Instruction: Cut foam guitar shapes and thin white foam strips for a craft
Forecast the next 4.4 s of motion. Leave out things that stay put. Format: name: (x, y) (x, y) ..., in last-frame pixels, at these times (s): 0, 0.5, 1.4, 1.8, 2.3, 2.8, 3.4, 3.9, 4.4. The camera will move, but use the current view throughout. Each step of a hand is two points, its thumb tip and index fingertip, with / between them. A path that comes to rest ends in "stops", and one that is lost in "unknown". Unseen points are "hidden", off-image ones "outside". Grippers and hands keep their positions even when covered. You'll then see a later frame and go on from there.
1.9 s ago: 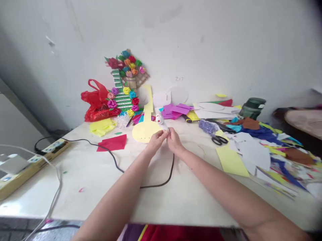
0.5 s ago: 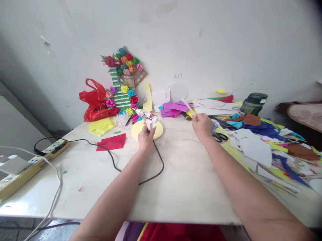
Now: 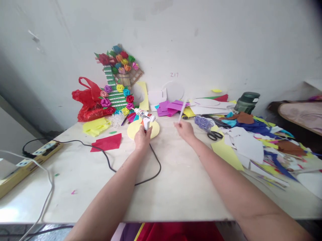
white hot glue gun: (145, 117) (146, 118) (152, 121) (153, 119) (151, 117) (151, 116) (151, 115) (150, 112) (140, 107)
translucent glue stick: (182, 112) (190, 126) (187, 132) (190, 127) (164, 120) (164, 120) (162, 121) hidden hidden
yellow and white foam guitar cutout: (137, 129) (137, 129) (137, 129) (137, 129) (137, 129) (137, 129) (137, 129) (136, 127) (145, 128)
left hand: (151, 128)/(147, 132) (151, 128)/(147, 133) (156, 129)/(153, 135) (156, 130)/(152, 133) (155, 129)/(151, 132) (155, 130)/(151, 132) (155, 129)/(151, 130) (153, 127)/(149, 129) (139, 122)/(135, 121)
right hand: (175, 123)/(176, 127) (170, 124)/(169, 125) (166, 124)/(165, 123) (168, 121)/(168, 120) (167, 119)/(168, 122) (167, 119)/(167, 123) (163, 124)/(161, 126) (158, 132)/(158, 132) (154, 138)/(152, 140)

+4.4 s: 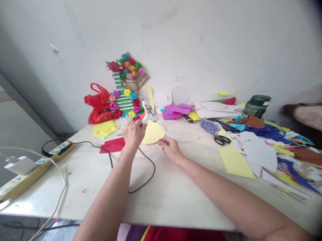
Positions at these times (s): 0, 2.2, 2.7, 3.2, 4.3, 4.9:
white hot glue gun: (148, 111) (68, 134) (77, 133) stops
yellow and white foam guitar cutout: (152, 131) (148, 131) (148, 131) (148, 131) (150, 128) (152, 125)
left hand: (146, 125)/(142, 124) (84, 134)/(81, 134) (93, 128)/(88, 128) (129, 124)/(127, 125) (145, 131)/(142, 132) (147, 131)/(146, 131)
right hand: (160, 142)/(159, 143) (126, 160)/(125, 161) (126, 160)/(125, 161) (136, 146)/(134, 143) (166, 135)/(166, 131) (178, 124)/(176, 124)

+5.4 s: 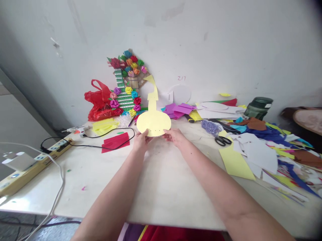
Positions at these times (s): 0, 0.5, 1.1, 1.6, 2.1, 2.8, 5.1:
yellow and white foam guitar cutout: (153, 121) (152, 121) (156, 119) (155, 119) (153, 115) (156, 119) (140, 126)
left hand: (148, 130)/(147, 127) (146, 130)/(143, 126) (147, 128)/(147, 124) (146, 127)/(147, 122) (143, 124)/(147, 120) (144, 125)/(145, 120) (160, 126)/(165, 122)
right hand: (164, 130)/(164, 131) (164, 128)/(163, 130) (165, 129)/(166, 126) (178, 120)/(167, 124) (147, 144)/(141, 138) (159, 137)/(158, 130) (165, 119)/(166, 124)

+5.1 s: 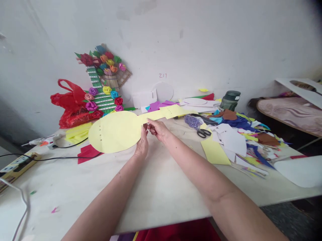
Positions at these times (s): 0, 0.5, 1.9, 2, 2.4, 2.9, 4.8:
yellow and white foam guitar cutout: (121, 129) (100, 124) (117, 125) (117, 125) (118, 126) (108, 114) (138, 97)
left hand: (143, 126)/(148, 122) (116, 126)/(122, 119) (124, 122)/(131, 126) (136, 125)/(141, 130) (147, 124)/(150, 123) (143, 121)/(143, 119) (154, 127)/(152, 125)
right hand: (147, 119)/(149, 124) (166, 115)/(161, 119) (158, 121)/(159, 122) (159, 122)/(159, 124) (158, 123)/(159, 125) (171, 111)/(169, 118) unknown

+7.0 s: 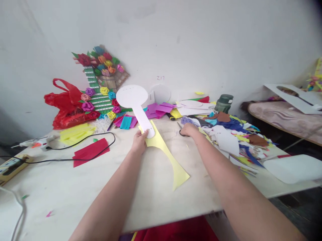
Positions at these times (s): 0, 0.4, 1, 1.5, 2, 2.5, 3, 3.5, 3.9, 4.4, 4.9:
yellow and white foam guitar cutout: (133, 100) (126, 99) (113, 102) (100, 96) (86, 96) (77, 99) (64, 110) (67, 116) (76, 114) (77, 114) (77, 121)
black-handled scissors: (182, 130) (181, 128) (156, 132) (157, 134) (157, 143) (159, 124) (144, 148) (156, 138) (161, 136) (162, 136) (157, 140)
left hand: (150, 130)/(148, 128) (145, 130)/(143, 127) (135, 131)/(134, 129) (132, 125)/(130, 124) (128, 125)/(126, 123) (127, 127)/(124, 125) (122, 126)/(118, 125) (120, 125)/(116, 123) (124, 125)/(119, 124) stops
right hand: (183, 133)/(183, 133) (177, 128)/(178, 128) (153, 133)/(153, 133) (150, 133)/(150, 134) (151, 147)/(153, 148) (153, 125)/(156, 121) (136, 143)/(141, 145) (154, 130)/(153, 139) (158, 127)/(157, 135) (159, 129)/(160, 136) (156, 131)/(153, 139)

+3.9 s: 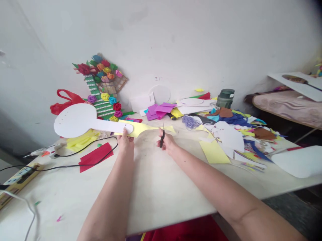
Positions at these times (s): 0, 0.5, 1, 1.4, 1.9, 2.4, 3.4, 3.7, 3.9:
yellow and white foam guitar cutout: (79, 121) (80, 121) (81, 128) (91, 121) (91, 122) (99, 117) (104, 118) (106, 118) (107, 119)
black-handled scissors: (163, 137) (163, 136) (159, 140) (158, 138) (159, 139) (155, 140) (153, 141) (154, 140) (160, 138)
left hand: (126, 129)/(121, 127) (126, 128)/(122, 127) (125, 129)/(121, 128) (131, 128)/(128, 126) (131, 128)/(129, 126) (137, 128)/(136, 125) (139, 127)/(139, 125) stops
right hand: (159, 128)/(159, 136) (160, 130)/(162, 136) (157, 132)/(154, 140) (155, 129)/(154, 138) (157, 130)/(156, 138) (149, 133)/(151, 141) (147, 137)/(150, 144) (148, 136)/(152, 143) (155, 132)/(156, 139)

